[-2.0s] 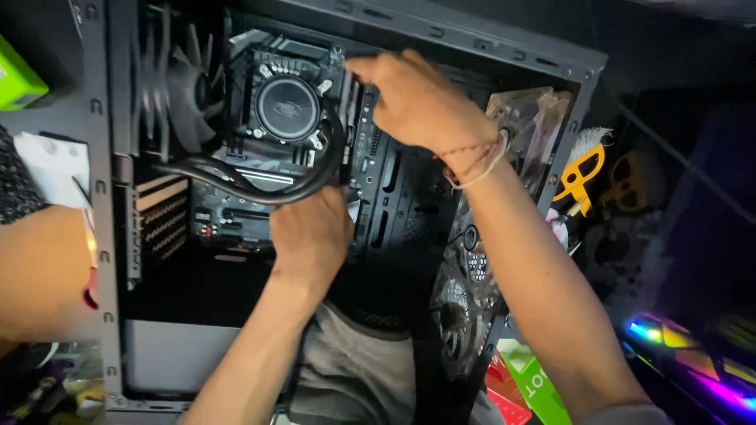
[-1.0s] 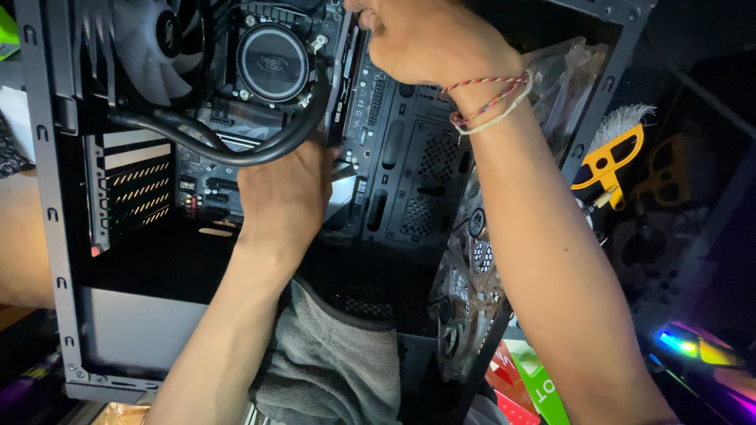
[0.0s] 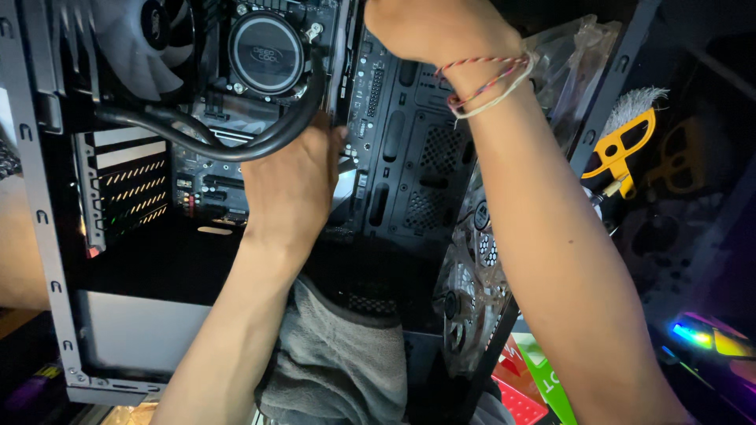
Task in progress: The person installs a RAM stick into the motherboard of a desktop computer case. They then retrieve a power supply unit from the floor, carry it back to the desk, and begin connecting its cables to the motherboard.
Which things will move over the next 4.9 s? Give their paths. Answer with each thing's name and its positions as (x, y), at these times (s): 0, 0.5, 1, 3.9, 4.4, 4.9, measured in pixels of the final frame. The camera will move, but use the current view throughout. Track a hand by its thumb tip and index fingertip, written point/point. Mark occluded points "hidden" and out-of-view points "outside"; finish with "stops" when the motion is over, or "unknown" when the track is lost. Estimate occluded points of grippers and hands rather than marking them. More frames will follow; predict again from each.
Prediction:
left hand: (342, 137)/(318, 124) (339, 140)/(321, 121) (344, 139)/(324, 115) (344, 136)/(324, 120) (341, 138)/(318, 130) (349, 147)/(327, 146)
right hand: (394, 5)/(402, 22) outside/(420, 33) outside/(431, 31) unknown

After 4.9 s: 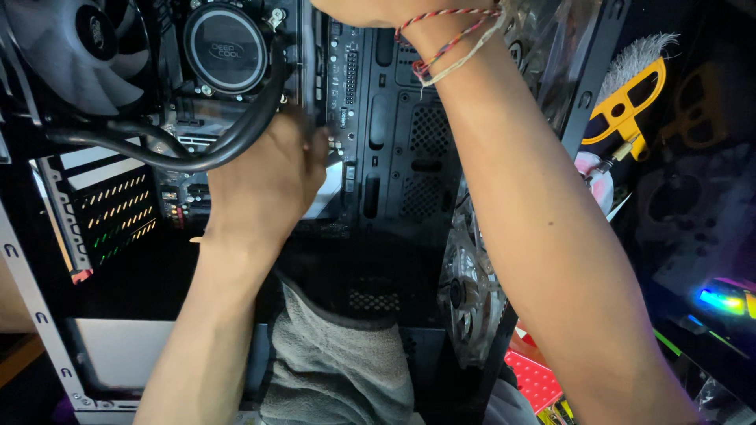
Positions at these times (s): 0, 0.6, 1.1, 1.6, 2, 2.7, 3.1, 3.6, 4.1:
black RAM stick: (310, 61) (394, 101) (335, 81) (315, 66) (312, 66) (315, 61) (318, 54) stops
left hand: (323, 140)/(301, 142) (346, 118)/(306, 57) (317, 140)/(307, 135) (308, 139)/(310, 120) (311, 137)/(308, 122) (312, 140)/(308, 123) (312, 143)/(308, 138) (318, 145)/(308, 105) (312, 141)/(307, 119)
right hand: outside/(340, 16) (343, 97)/(337, 83) (326, 26)/outside (303, 4)/(344, 23) (295, 9)/(340, 31) (335, 2)/(331, 16) outside/(384, 6) outside/(413, 0) outside

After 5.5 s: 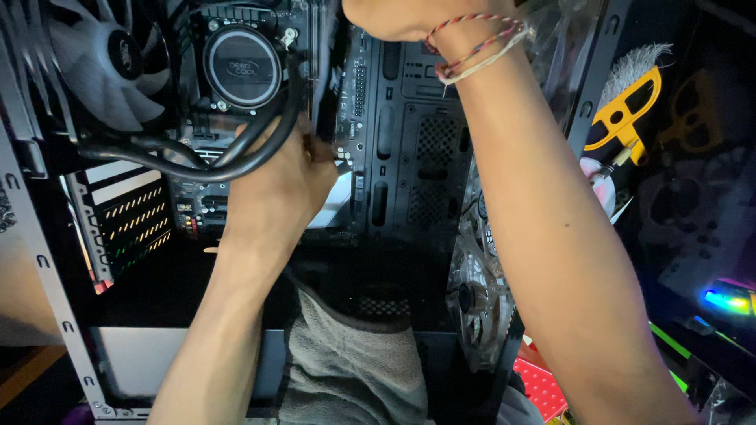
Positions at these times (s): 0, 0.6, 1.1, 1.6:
left hand: (310, 150)/(314, 151) (300, 147)/(303, 133) (301, 144)/(303, 155) (308, 142)/(305, 154)
right hand: outside/(407, 31) outside/(391, 4) (350, 65)/(349, 36) (367, 49)/(367, 40)

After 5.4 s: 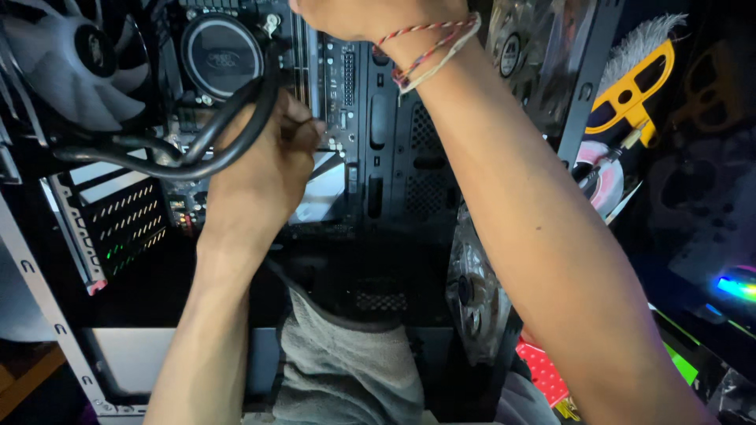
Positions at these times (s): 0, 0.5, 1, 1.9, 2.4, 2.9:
black RAM stick: (313, 68) (317, 78) (326, 81) (322, 88) (319, 86) (316, 68)
left hand: (321, 131)/(312, 142) (291, 184)/(305, 150) (317, 192)/(329, 134) (324, 174)/(290, 118) (312, 140)/(305, 141) (312, 137)/(302, 139)

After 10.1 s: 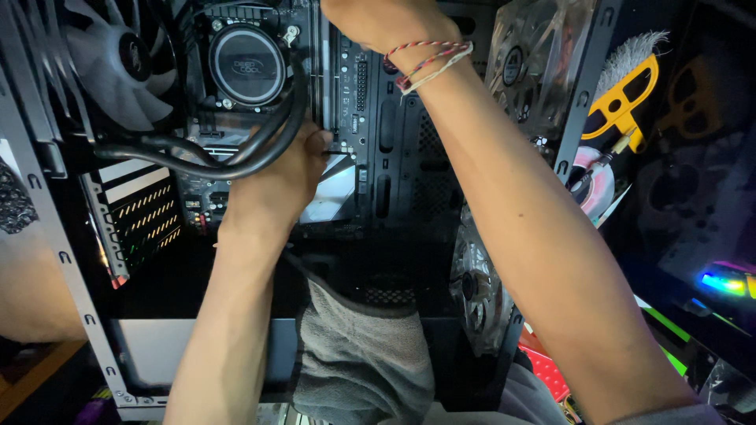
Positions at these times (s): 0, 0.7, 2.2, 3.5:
black RAM stick: (326, 73) (325, 61) (335, 63) (333, 58)
left hand: (325, 142)/(321, 152) (325, 138)/(320, 153) (340, 201)/(340, 149) (346, 200)/(317, 157)
right hand: outside/(356, 11) outside/(337, 25) (389, 38)/(358, 29) (356, 14)/outside

